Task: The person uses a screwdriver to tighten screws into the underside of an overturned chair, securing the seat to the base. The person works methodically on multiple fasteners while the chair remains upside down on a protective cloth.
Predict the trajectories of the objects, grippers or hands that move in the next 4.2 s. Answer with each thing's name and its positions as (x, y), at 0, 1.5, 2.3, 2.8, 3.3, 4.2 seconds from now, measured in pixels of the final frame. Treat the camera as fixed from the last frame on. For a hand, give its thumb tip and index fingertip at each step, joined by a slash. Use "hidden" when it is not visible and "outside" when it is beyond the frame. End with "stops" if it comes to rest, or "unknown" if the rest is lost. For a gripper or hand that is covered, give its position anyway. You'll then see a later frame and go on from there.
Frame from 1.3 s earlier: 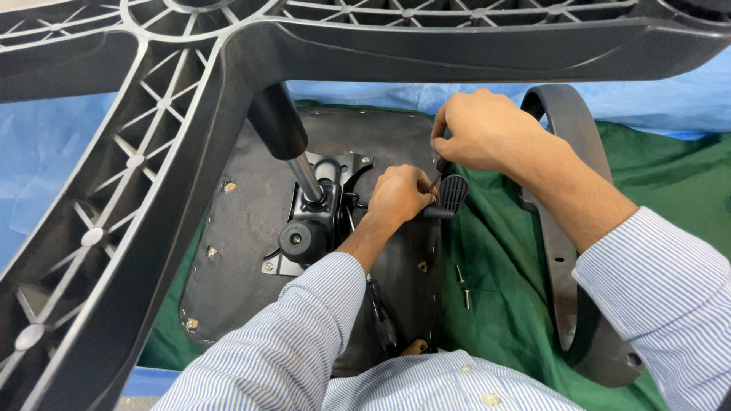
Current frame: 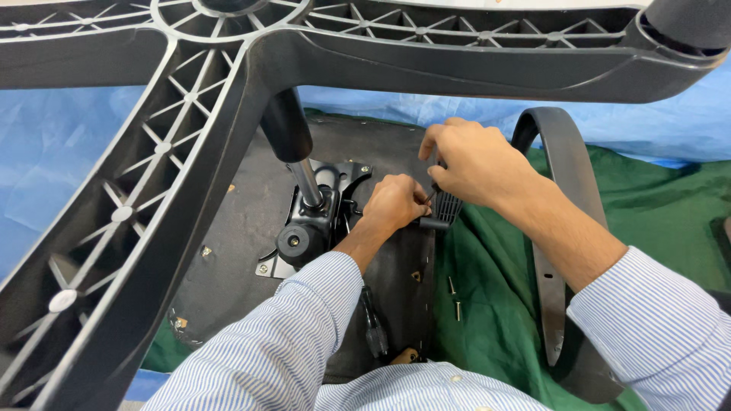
right hand: (437, 172)/(431, 154) (446, 155)/(451, 144) (448, 158)/(463, 154) (452, 178)/(442, 153) (445, 167)/(454, 153) (437, 165)/(445, 152)

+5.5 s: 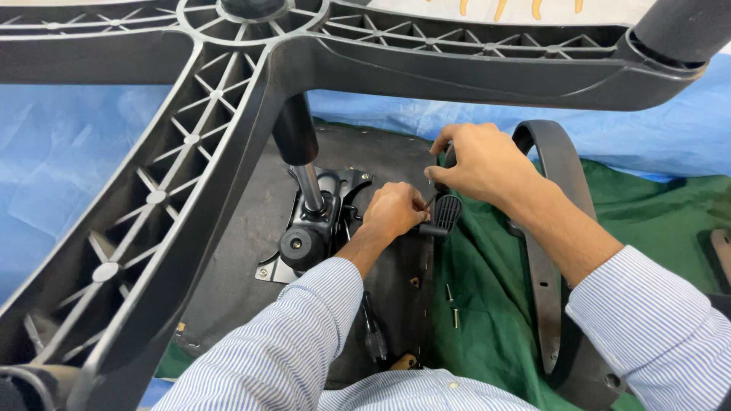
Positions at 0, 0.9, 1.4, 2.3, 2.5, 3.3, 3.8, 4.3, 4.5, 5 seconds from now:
black-handled screwdriver: (443, 180) (444, 175) (436, 168) (439, 164) (435, 162) (438, 160) (443, 163) (448, 170) stops
right hand: (431, 175)/(442, 153) (444, 175)/(441, 161) (434, 179)/(440, 138) (429, 191)/(439, 181) (426, 192)/(436, 190) (427, 187)/(428, 184) (427, 171)/(436, 160) (451, 150)/(470, 165) (440, 155)/(468, 167) (468, 175)/(446, 166)

